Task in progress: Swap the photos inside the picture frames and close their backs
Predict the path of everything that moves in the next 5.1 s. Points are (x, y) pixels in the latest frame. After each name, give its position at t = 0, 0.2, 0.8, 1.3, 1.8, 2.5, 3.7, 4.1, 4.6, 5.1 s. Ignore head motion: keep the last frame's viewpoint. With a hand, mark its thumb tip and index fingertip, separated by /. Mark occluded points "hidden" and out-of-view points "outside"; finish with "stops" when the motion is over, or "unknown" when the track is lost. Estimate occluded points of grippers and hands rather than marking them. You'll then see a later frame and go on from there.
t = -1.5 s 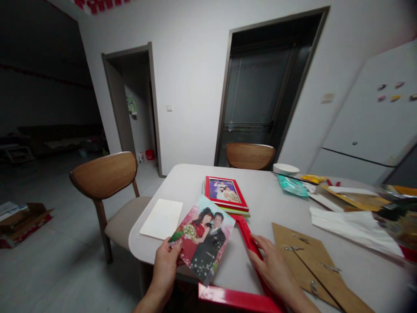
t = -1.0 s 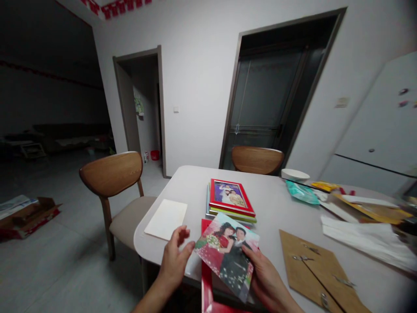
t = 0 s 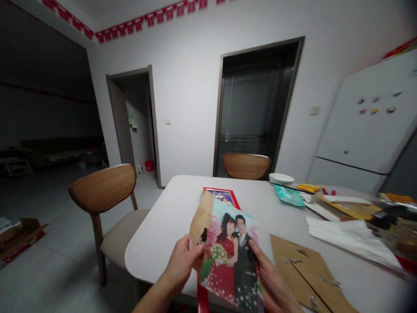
red picture frame: (203, 291) (203, 291) (203, 291) (203, 291) (203, 291) (203, 291) (218, 267) (224, 270) (225, 270) (230, 272)
photo of couple in red dress and dark suit: (232, 256) (233, 257) (232, 263) (239, 235) (233, 246) (214, 255) (246, 267) (228, 270) (225, 270) (230, 273)
white paper insert: (203, 226) (206, 235) (223, 235) (239, 235) (233, 246) hidden (246, 267) (228, 270) (225, 270) (230, 273)
left hand: (205, 242)/(207, 237) (217, 252)/(222, 246) (233, 298)/(239, 287) (234, 269)/(236, 248) (237, 260)/(222, 229) (207, 241)/(217, 241) (215, 298)/(203, 253) (214, 297)/(204, 256) (211, 292)/(203, 255) outside/(219, 289)
right hand: (246, 240)/(231, 234) (246, 240)/(233, 231) (243, 244)/(237, 231) (232, 255)/(234, 230) (232, 255)/(227, 237) (232, 251)/(224, 238) (258, 253)/(246, 234) (240, 256)/(230, 236) (233, 260)/(235, 236) (291, 268)/(291, 253)

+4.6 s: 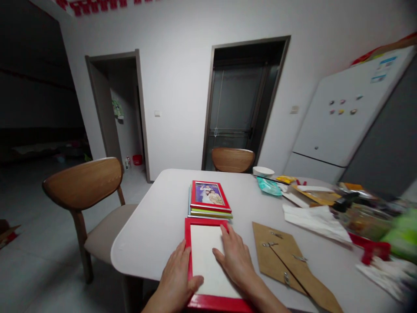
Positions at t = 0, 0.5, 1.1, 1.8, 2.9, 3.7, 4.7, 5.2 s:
brown backing board with stand: (283, 256) (282, 254) (267, 251) (219, 258) (212, 252) (214, 255) stops
left hand: (198, 280)/(191, 246) outside/(207, 276) outside/(212, 289) (205, 312)/(202, 265) (205, 312)/(205, 291) (208, 311)/(204, 291) (206, 310)/(203, 288) outside/(205, 290)
right hand: (219, 248)/(222, 226) (270, 251)/(270, 238) (271, 250)/(268, 238) (230, 258)/(220, 244) (214, 255)/(210, 249) (198, 248)/(194, 249) (194, 245)/(194, 247) (215, 229)/(212, 231)

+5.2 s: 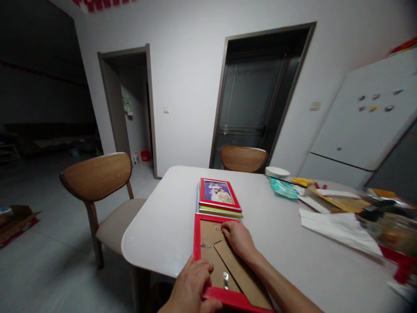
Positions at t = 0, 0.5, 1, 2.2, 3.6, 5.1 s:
red picture frame: (225, 256) (224, 256) (224, 255) (225, 257) (225, 255) (207, 271)
brown backing board with stand: (225, 256) (225, 256) (225, 256) (225, 256) (225, 256) (207, 271)
left hand: outside/(214, 289) outside/(216, 279) (217, 311)/(212, 289) (218, 305)/(216, 283) (217, 307)/(216, 285) outside/(193, 311)
right hand: (224, 228)/(221, 230) (214, 222)/(214, 225) (231, 231)/(229, 235) (242, 250)/(239, 255) (227, 282)/(223, 287) (237, 288)/(230, 268)

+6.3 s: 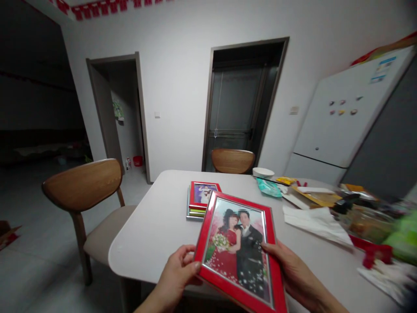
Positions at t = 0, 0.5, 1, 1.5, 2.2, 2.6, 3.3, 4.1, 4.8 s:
red picture frame: (239, 248) (275, 244) (271, 240) stops
photo of couple in red dress and dark suit: (239, 248) (275, 244) (271, 240) stops
red picture frame: (205, 194) (205, 194) (205, 194) (216, 190) (207, 247) (205, 256) (205, 255) (206, 256) (210, 259)
brown backing board with stand: hidden hidden hidden hidden (226, 250) (208, 253) (204, 255) (209, 259) (209, 259)
purple wedding photo with cream insert: (205, 194) (205, 194) (205, 194) (216, 190) hidden hidden hidden hidden hidden
left hand: (204, 261)/(202, 253) (254, 262)/(252, 250) (207, 211)/(204, 199) (211, 212)/(204, 204) (191, 233)/(188, 223) (187, 265)/(180, 239) (184, 269)/(183, 242) stops
right hand: (259, 240)/(249, 230) (283, 228)/(281, 231) (247, 206)/(246, 205) (228, 193)/(224, 195) (219, 289)/(214, 271) (194, 292)/(189, 279) (216, 281)/(209, 267) (188, 249)/(187, 252) (209, 233)/(206, 231)

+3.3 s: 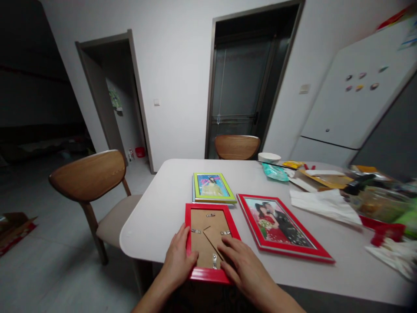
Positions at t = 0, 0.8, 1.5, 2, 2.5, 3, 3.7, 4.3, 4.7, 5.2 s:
red picture frame: (212, 239) (213, 240) (217, 243) (218, 244) (220, 244) (219, 243) (220, 242) (224, 238) (226, 234) (222, 242)
brown backing board with stand: (212, 239) (217, 243) (217, 243) (217, 243) (217, 243) (219, 242) (164, 237) (159, 237) stops
purple wedding photo with cream insert: hidden hidden hidden hidden hidden hidden (219, 240) (222, 234) (219, 228) (184, 230)
left hand: (193, 252)/(190, 227) (191, 250)/(190, 229) (190, 252)/(191, 229) (192, 252)/(193, 230) (194, 250)/(193, 229) (197, 247)/(191, 228) (153, 229)/(153, 231) (208, 274)/(202, 239) (238, 266)/(224, 227) (170, 242)/(165, 220)
right hand: (224, 262)/(216, 250) (195, 234)/(195, 237) (216, 218)/(212, 217) (232, 230)/(227, 233) (231, 239)/(230, 227) (228, 248)/(222, 232) (241, 241)/(240, 228) (243, 225)/(242, 209) (238, 220)/(240, 202) (243, 236)/(239, 220)

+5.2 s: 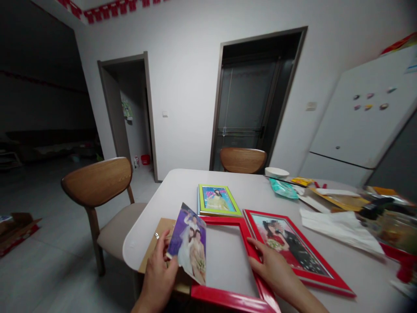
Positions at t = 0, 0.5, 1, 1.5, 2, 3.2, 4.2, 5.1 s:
red picture frame: (228, 259) (229, 261) (230, 261) (230, 261) (230, 261) (230, 261) (237, 262) (235, 263)
purple wedding photo with cream insert: (189, 243) (191, 251) (193, 250) (205, 255) (205, 255) (195, 226) (242, 259) (236, 259)
left hand: (176, 254)/(171, 231) (172, 269)/(171, 248) (184, 275)/(181, 249) (194, 287)/(191, 255) (192, 277)/(189, 249) (206, 271)/(196, 227) (212, 290)/(208, 252) (221, 311)/(215, 266)
right hand: (251, 255)/(247, 237) (244, 254)/(239, 242) (211, 255)/(206, 244) (221, 260)/(216, 246) (217, 254)/(216, 235) (201, 251)/(193, 222) (250, 247)/(238, 235) (246, 247)/(243, 245)

